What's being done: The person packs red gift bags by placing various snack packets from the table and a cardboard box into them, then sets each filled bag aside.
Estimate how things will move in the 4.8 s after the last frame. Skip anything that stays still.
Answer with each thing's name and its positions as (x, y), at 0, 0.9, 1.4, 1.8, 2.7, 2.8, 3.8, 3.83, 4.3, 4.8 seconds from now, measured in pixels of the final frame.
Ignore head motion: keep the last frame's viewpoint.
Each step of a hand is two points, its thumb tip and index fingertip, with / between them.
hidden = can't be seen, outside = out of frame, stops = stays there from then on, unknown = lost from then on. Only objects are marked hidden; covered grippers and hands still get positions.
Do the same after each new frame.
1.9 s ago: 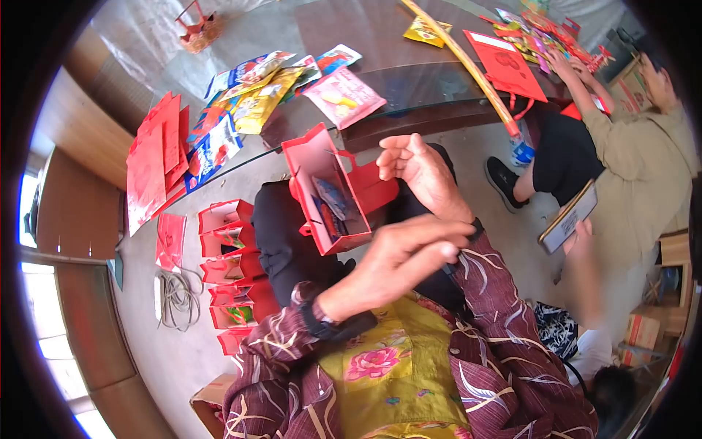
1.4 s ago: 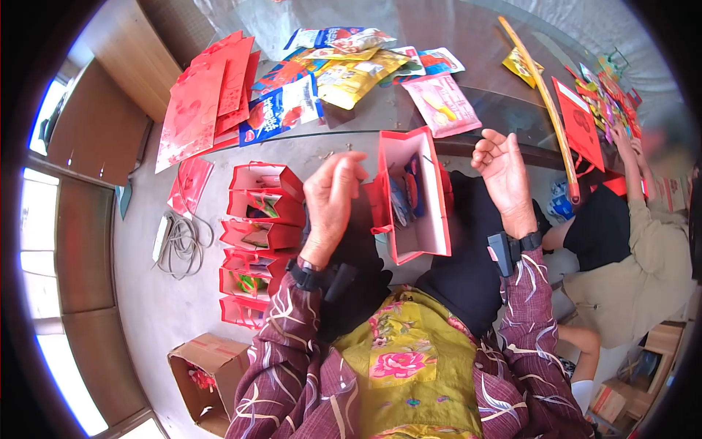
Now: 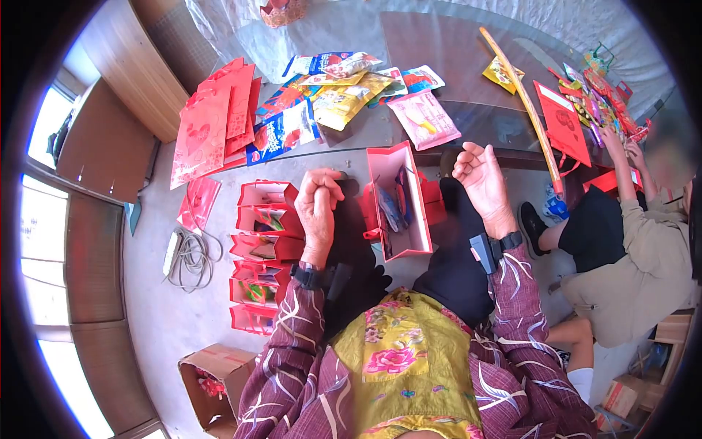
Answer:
green snack packet: (389, 83) (389, 83) (389, 83) (390, 82) (473, 106) (471, 111) (471, 111) (471, 111) (471, 111) (478, 116)
left hand: (325, 185)/(335, 187) (330, 175)/(348, 188) (331, 177)/(349, 189) (336, 177)/(350, 188) (338, 177)/(355, 188) (340, 177)/(355, 189) (334, 178)/(353, 189) (335, 178)/(353, 189) (337, 179)/(354, 190) (341, 180)/(353, 191)
right hand: (491, 146)/(465, 146) (480, 137)/(456, 138) (421, 85)/(411, 89) (407, 77)/(400, 79) (517, 114)/(506, 107) (514, 116)/(505, 110) (507, 102)/(498, 87) (507, 103)/(499, 88) (510, 127)/(510, 121) (497, 119)/(497, 108)

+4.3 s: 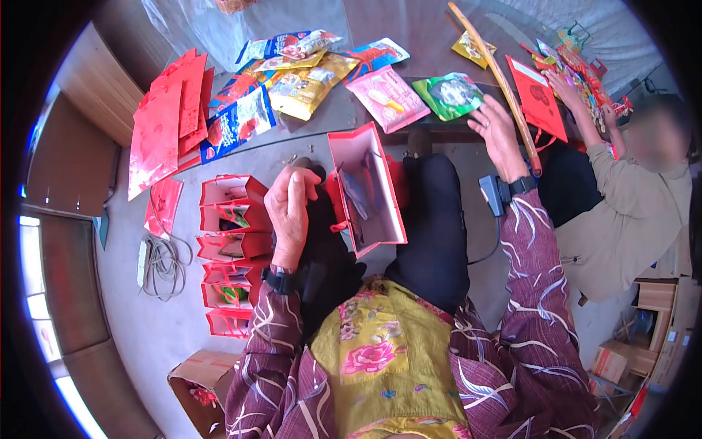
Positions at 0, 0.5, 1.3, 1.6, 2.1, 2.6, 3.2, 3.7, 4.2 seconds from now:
small yellow snack packet: (473, 48) (473, 48) (473, 48) (473, 48) (473, 35) (375, 90) (365, 187) (364, 170) (372, 192)
right hand: (483, 103)/(483, 97) (470, 95)/(469, 84) (471, 77)/(475, 73) (480, 70)/(482, 67) (494, 50)/(491, 45) (455, 118)/(444, 104) (409, 178)/(405, 169) (401, 171)/(393, 143) (377, 179)/(370, 163)

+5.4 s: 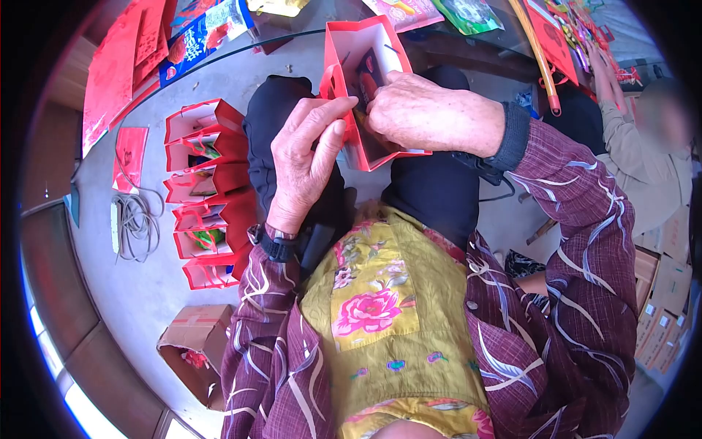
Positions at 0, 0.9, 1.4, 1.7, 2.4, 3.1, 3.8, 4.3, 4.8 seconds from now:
red paper gift bag: (371, 93) (382, 91) (374, 90) (373, 89) (381, 69) (310, 219) (132, 304) (130, 199) (145, 133)
left hand: (341, 121)/(349, 102) (342, 118)/(353, 96) (337, 124)/(332, 90) (348, 135)/(328, 102) (380, 58)/(400, 38) unknown
right hand: (397, 131)/(401, 130) (388, 124)/(386, 123) (457, 102)/(441, 81) (431, 135)/(412, 116) (408, 165)/(399, 145) (439, 81)/(423, 65) (396, 93)/(380, 85) (395, 97)/(379, 87) (394, 100)/(379, 92)

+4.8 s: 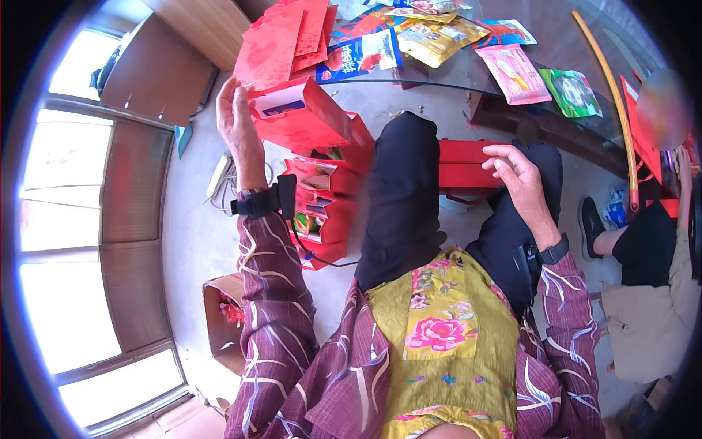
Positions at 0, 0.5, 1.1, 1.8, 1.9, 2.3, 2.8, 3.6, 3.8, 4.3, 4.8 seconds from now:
red paper gift bag with heart print: (267, 48) (267, 48) (267, 48) (267, 48) (267, 48) (267, 48) (267, 48) (267, 48) (267, 48) (267, 51) outside
left hand: (239, 88)/(235, 78) (276, 124)/(281, 112) (278, 119)/(281, 109) (267, 122)/(267, 116) (266, 125)/(266, 119) (266, 126)/(267, 117) (266, 129)/(265, 119) (241, 124)/(238, 115) (222, 103)/(213, 100) (225, 85)/(222, 86) (228, 63)/(228, 49)

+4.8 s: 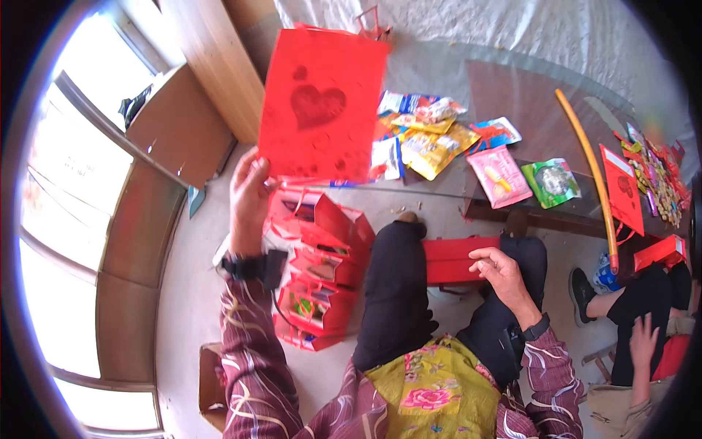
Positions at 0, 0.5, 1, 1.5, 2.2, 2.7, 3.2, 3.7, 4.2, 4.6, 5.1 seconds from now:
red paper gift bag with heart print: (321, 108) (490, 201) (473, 258) (465, 267) (459, 238) (455, 251) (467, 250) (484, 275) (489, 278) (486, 288) (477, 286)
left hand: (262, 162)/(262, 148) (409, 218)/(412, 206) (451, 229)/(462, 200) (456, 231)/(461, 226) (459, 267)/(469, 257) (447, 277)/(452, 268) (449, 294)/(465, 285) (442, 314)/(450, 307) (457, 327)/(466, 320) (453, 325)/(467, 316) (434, 312)/(442, 306)
right hand: (479, 266)/(474, 255) (537, 248)/(526, 239) (496, 284)/(497, 280) (485, 283)/(487, 276) (485, 272)/(489, 266) (492, 277)/(491, 270) (482, 281)/(486, 276) (493, 268)/(489, 260) (486, 268)/(483, 260) (475, 278)/(463, 278) (487, 271)/(489, 264)

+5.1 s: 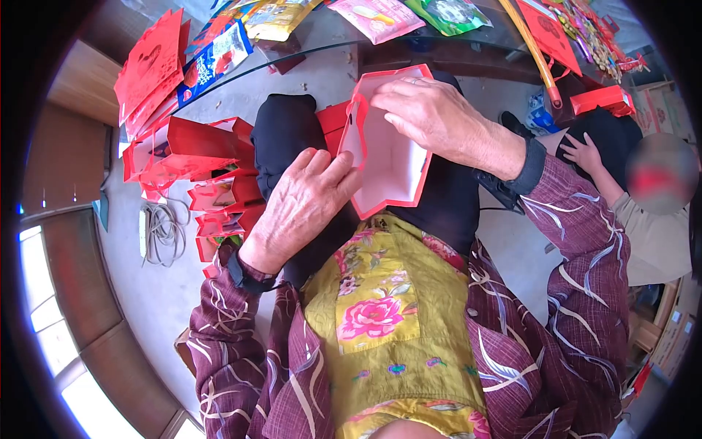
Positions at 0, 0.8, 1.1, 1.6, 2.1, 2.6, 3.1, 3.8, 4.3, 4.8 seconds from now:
red paper gift bag with heart print: (386, 143) (371, 104) (353, 121) (347, 124) (368, 124) (361, 127) (376, 110) (358, 92) (356, 91) (347, 84)
left hand: (338, 193)/(345, 181) (366, 169)/(373, 158) (347, 185)/(337, 165) (370, 181)/(358, 143) (295, 141)/(311, 131) (348, 199)/(345, 139) (378, 189)/(349, 155) (358, 149)/(325, 107) (367, 155)/(329, 107) (365, 155)/(329, 111)
right hand: (389, 115)/(389, 106) (366, 121)/(358, 128) (356, 103)/(335, 94) (381, 116)/(379, 73) (396, 122)/(393, 75) (383, 123)/(383, 75) (408, 99)/(409, 66) (472, 79)/(452, 62) (521, 99)/(503, 86) (424, 108)/(413, 91)

